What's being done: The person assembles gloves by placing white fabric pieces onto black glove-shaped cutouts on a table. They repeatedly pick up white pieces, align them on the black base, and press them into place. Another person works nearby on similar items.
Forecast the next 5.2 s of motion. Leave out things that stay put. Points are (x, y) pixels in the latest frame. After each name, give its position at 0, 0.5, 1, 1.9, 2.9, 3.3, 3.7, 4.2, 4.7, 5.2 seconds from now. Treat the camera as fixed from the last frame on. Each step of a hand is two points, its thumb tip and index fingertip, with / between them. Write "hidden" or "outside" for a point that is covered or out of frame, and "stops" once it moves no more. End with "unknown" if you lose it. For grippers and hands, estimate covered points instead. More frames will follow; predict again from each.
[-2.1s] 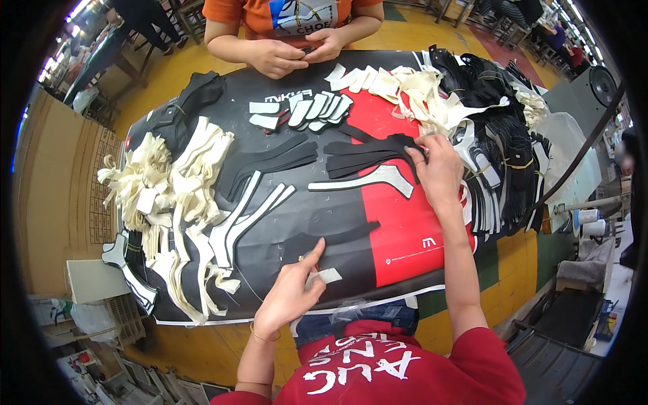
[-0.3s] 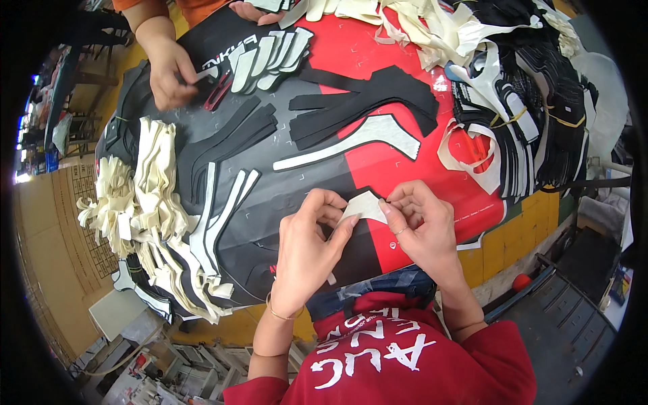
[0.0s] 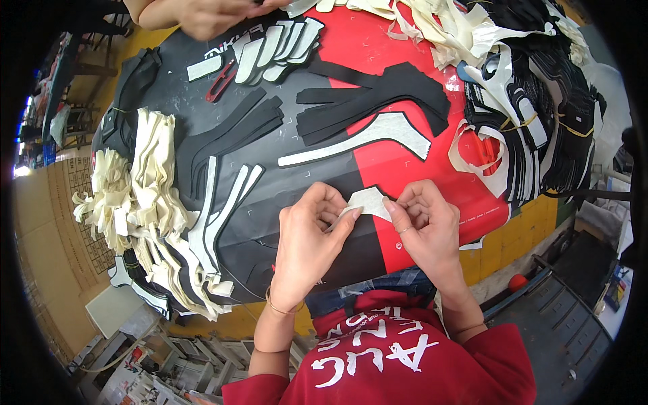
white Y-shaped fabric piece: (367, 202) (367, 202) (370, 199) (372, 200) (374, 191) (374, 190) (376, 187) stops
left hand: (358, 210)/(341, 210) (358, 209)/(342, 212) (355, 209)/(354, 196) (355, 209)/(353, 195) (314, 209)/(305, 204) (316, 206)/(302, 207) (318, 205)/(303, 204) (302, 212)/(291, 204) (283, 213)/(279, 209) (334, 248)/(313, 206)
right hand: (391, 201)/(403, 202) (390, 201)/(406, 201) (390, 200)/(409, 198) (390, 218)/(408, 203) (357, 240)/(369, 186) (358, 238)/(359, 192) (359, 235)/(361, 190) (326, 257)/(331, 207) (327, 256)/(332, 207) (331, 251)/(333, 209)

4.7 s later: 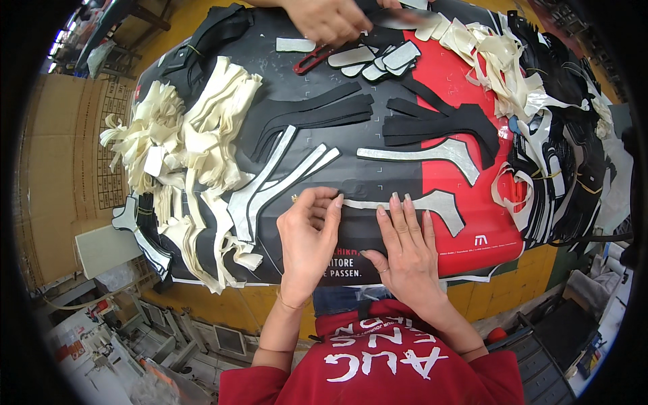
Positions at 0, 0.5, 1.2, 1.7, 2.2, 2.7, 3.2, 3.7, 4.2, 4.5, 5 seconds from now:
white Y-shaped fabric piece: (426, 201) (426, 202) (426, 202) (426, 202) (426, 202) (426, 202) (417, 200) (434, 159) stops
black Y-shaped cutout: (426, 200) (426, 200) (426, 200) (426, 200) (426, 200) (426, 200) (419, 201) (434, 158) stops
left hand: (338, 201)/(334, 197) (374, 246)/(367, 202) (339, 207)/(332, 198) (341, 200)/(333, 203) (339, 200)/(329, 195) (386, 259)/(365, 204) (392, 252)/(378, 201) (385, 259)/(373, 216) (425, 267)/(421, 218) (433, 299)/(453, 282) outside

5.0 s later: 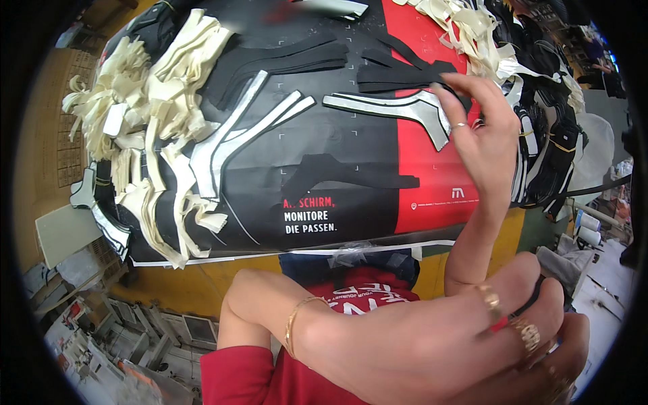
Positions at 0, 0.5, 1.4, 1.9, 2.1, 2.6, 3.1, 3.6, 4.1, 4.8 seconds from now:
white Y-shaped fabric piece: (500, 167) (497, 168) (542, 250) (461, 220) (424, 238) (385, 208) (379, 217) (322, 173) (305, 217) (406, 178)
black Y-shaped cutout: hidden hidden hidden hidden hidden hidden (436, 79) (431, 75) (444, 107) (401, 162)
left hand: (545, 372)/(558, 362) (484, 328)/(501, 320) (449, 184)/(456, 150) (462, 187)/(469, 163) (442, 231)/(442, 165) (389, 217)/(385, 195) (368, 214)/(362, 211) (314, 169)/(308, 171) (312, 217)/(306, 213) (402, 177)/(392, 175)
right hand: (443, 94)/(450, 83) (509, 164)/(515, 161) (559, 249)/(556, 243) (456, 236)/(462, 221) (427, 242)/(430, 227) (421, 244)/(418, 187) (398, 221)/(403, 187) (439, 88)/(459, 72) (456, 124)/(469, 115) (418, 194)/(436, 168)

